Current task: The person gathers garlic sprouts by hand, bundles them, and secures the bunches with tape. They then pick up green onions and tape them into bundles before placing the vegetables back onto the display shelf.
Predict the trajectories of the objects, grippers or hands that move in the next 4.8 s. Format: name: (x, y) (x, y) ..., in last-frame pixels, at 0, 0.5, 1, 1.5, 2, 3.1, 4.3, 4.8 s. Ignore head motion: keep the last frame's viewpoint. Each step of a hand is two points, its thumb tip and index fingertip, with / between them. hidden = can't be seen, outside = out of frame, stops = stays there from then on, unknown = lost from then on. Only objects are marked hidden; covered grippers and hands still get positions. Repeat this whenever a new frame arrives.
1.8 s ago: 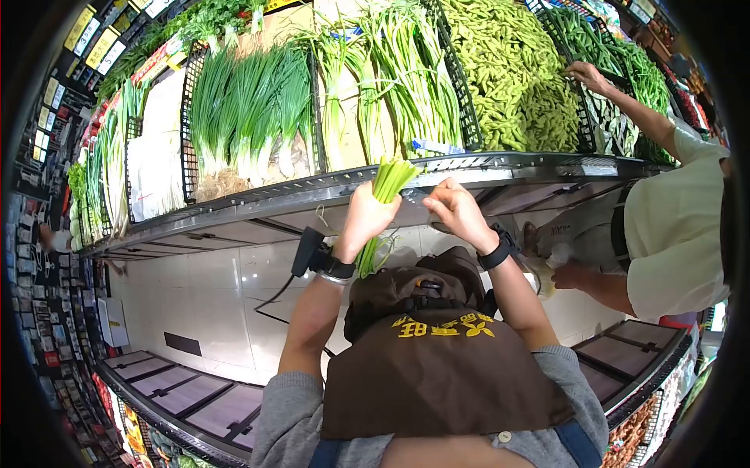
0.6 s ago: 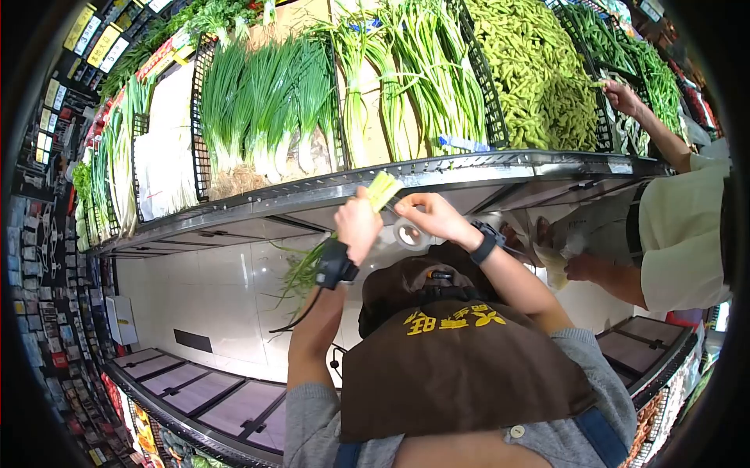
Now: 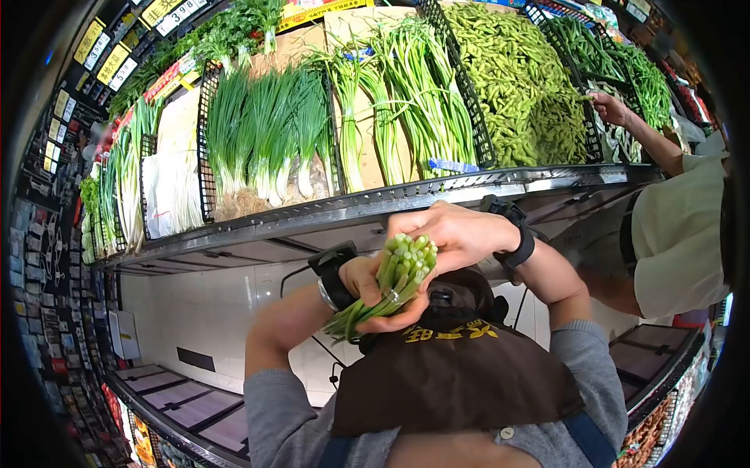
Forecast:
bunch of garlic sprouts: (387, 287) (404, 235) (364, 306) (377, 265) (381, 256) (408, 240) (384, 193) (414, 221)
roll of clear tape: hidden hidden (388, 260) (412, 267) hidden hidden (411, 268) (413, 257)
left hand: (370, 302)/(404, 314) (428, 248)/(415, 224) (362, 339)/(389, 328) (394, 284)/(387, 271) (383, 283)/(385, 236) (402, 294)/(400, 286) (363, 209)/(392, 221) (385, 208)/(416, 219)
right hand: (418, 285)/(403, 261) (402, 239)/(427, 218) (407, 293)/(374, 277) (406, 283)/(405, 257) (386, 269)/(401, 241) (435, 200)/(433, 189) (394, 241)/(374, 218) (397, 245)/(379, 223)

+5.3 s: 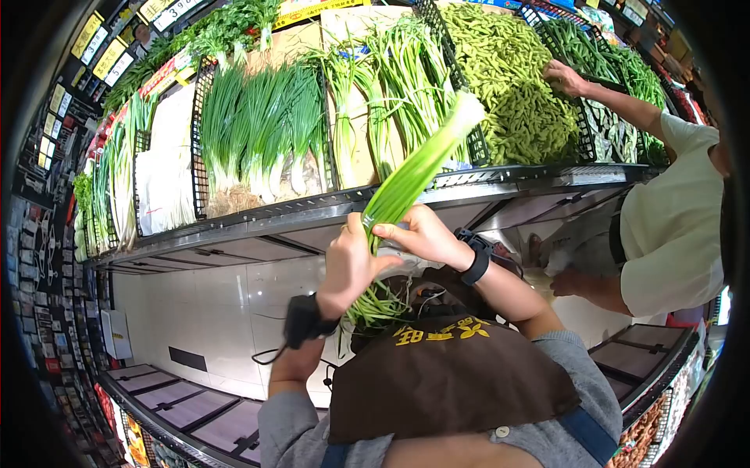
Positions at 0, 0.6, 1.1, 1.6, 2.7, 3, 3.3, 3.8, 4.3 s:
bunch of garlic sprouts: (395, 201) (368, 231) (341, 233) (387, 252) (369, 215) (226, 161) (329, 36) (354, 97) (353, 108)
roll of clear tape: (406, 253) (404, 257) (389, 266) (388, 279) hidden hidden (504, 220) (509, 161) (509, 112)
bunch of garlic sprouts: (416, 88) (416, 88) (416, 88) (416, 88) (416, 88) (416, 88) (416, 88) (416, 88) (417, 104)
left hand: (397, 257)/(367, 219) (359, 286)/(369, 283) (372, 272)/(367, 249) (352, 270)/(359, 244) (393, 260)/(376, 235) (275, 159)/(258, 126) (331, 15)/(345, 4) (362, 162)/(368, 144) (436, 127)/(407, 118)
right hand: (377, 232)/(374, 224) (379, 247)/(356, 236) (365, 266)/(366, 251) (374, 275)/(363, 254) (379, 257)/(388, 255) (451, 199)/(455, 207) (507, 202)/(507, 209) (537, 142)/(540, 142) (481, 122)/(482, 106)

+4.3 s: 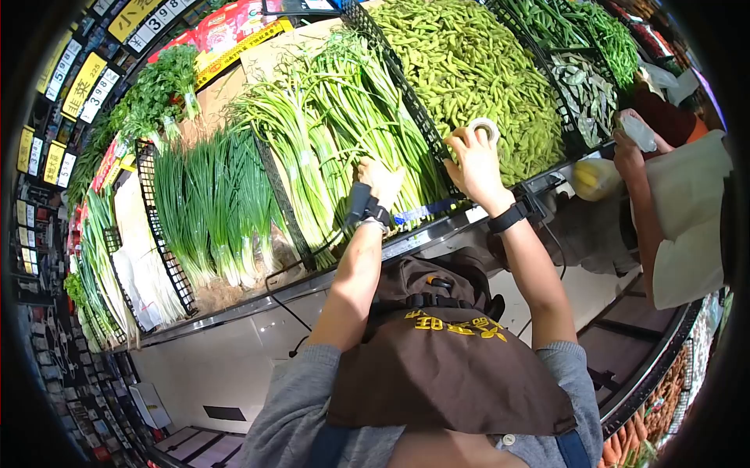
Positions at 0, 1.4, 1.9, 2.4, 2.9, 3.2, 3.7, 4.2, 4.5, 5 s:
bunch of garlic sprouts: (373, 146) (344, 177) (340, 168) (225, 159) (168, 117) (193, 156) (343, 211) (499, 365) (450, 361) (503, 336)
left hand: (400, 167)/(365, 163) (357, 171)/(357, 178) (361, 168)/(361, 170) (216, 117)/(235, 109) (145, 73)/(162, 63) (188, 129)/(204, 120) (364, 207)/(374, 199) (430, 379)/(445, 361) (443, 357)/(446, 349) (493, 349)/(504, 308)
right hand: (452, 162)/(450, 142) (394, 168)/(390, 165) (375, 181)/(384, 179) (363, 184)/(354, 171) (346, 182)/(336, 166) (309, 187)/(310, 182) (386, 248)/(379, 229) (429, 418)/(413, 385) (451, 386)/(445, 366) (493, 353)/(489, 345)

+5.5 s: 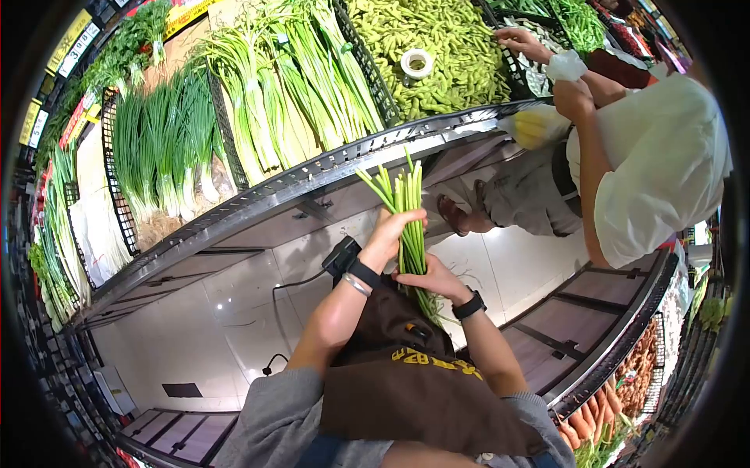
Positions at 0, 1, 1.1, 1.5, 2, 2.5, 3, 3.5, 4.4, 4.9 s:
roll of clear tape: (417, 63) (417, 63) (417, 63) (417, 63) (417, 63) (417, 63) (417, 63) (417, 63) (417, 63) (395, 52)
bunch of garlic sprouts: (411, 240) (365, 225) (365, 227) (365, 233) (358, 234) (366, 233) (420, 255) (411, 307) (288, 195) (220, 187)
left hand: (423, 212)/(420, 202) (368, 191)/(361, 188) (369, 201)/(366, 200) (366, 207)/(361, 209) (364, 209)/(359, 209) (373, 209)/(368, 207) (431, 281)/(436, 240) (420, 331)/(418, 318) (307, 204)/(294, 203) (241, 148)/(237, 152)
right hand: (402, 277)/(398, 263) (351, 218)/(362, 209) (354, 233)/(362, 222) (357, 239)/(365, 230) (347, 233)/(355, 221) (361, 271)/(366, 256) (401, 271)/(389, 239) (393, 310)/(381, 301) (339, 129)/(332, 96) (399, 57)/(392, 38)

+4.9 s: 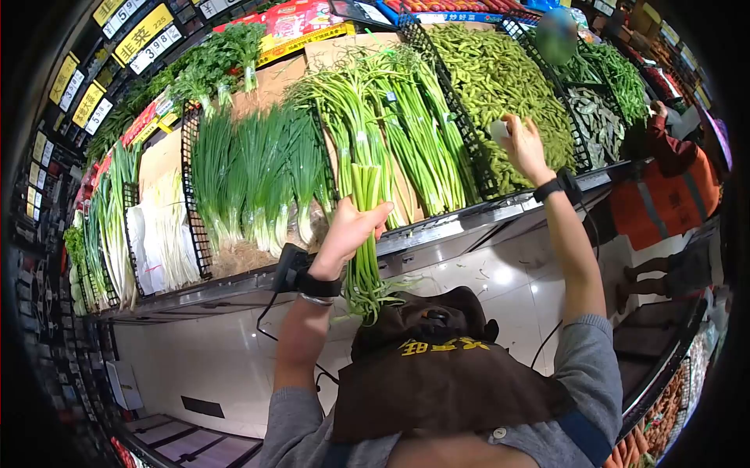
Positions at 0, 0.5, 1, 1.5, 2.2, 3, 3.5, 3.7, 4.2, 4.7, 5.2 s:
roll of clear tape: (502, 132) (515, 240) (532, 289) (519, 299) (521, 281) (537, 290) (552, 299) (559, 303) hidden hidden hidden
bunch of garlic sprouts: (364, 240) (471, 251) (482, 262) (480, 290) (491, 267) (501, 349) (503, 316) (523, 340) (495, 324) (504, 349) (491, 308)
left hand: (392, 208)/(385, 210) (501, 235)/(497, 231) (510, 255)/(505, 242) (512, 272)/(512, 248) (506, 257)/(503, 242) (496, 373)/(515, 351) (498, 330)/(498, 317) (524, 362)/(530, 344) (487, 341)/(491, 296) (488, 381)/(506, 372) (515, 317)/(520, 301)
right hand: (507, 139)/(504, 121) (527, 250)/(525, 223) (538, 270)/(537, 273) (523, 270)/(526, 283) (524, 267)/(526, 259) (521, 356)/(519, 338) (520, 340)/(540, 320) (540, 361)/(556, 332) (520, 323)/(525, 300) (526, 352)/(512, 324) (520, 325)/(526, 299)

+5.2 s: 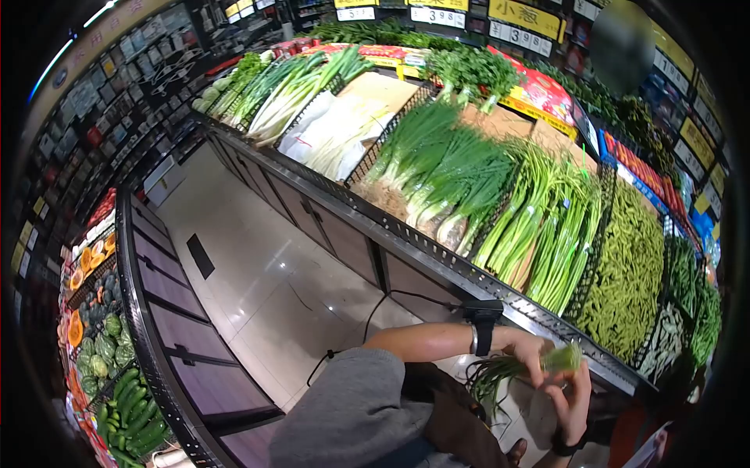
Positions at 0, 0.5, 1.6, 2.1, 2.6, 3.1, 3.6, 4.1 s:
roll of clear tape: hidden hidden (597, 391) (539, 383) (524, 390) (510, 381) (506, 402) hidden
bunch of garlic sprouts: (533, 365) (545, 371) (539, 380) (537, 356) (526, 343) (524, 358) (539, 375) (540, 384)
left hand: (538, 388)/(548, 381) (545, 403)/(554, 374) (498, 400)/(495, 393) (534, 382)/(532, 371) (516, 348)/(516, 337) (503, 364)/(541, 340) (518, 392)/(517, 388) (483, 398)/(504, 382)
right hand: (546, 386)/(560, 373) (542, 381)/(565, 368) (626, 372)/(618, 367) (527, 386)/(552, 363) (538, 372)/(534, 370) (524, 356)/(535, 357) (515, 385)/(526, 364) (505, 397)/(509, 386)

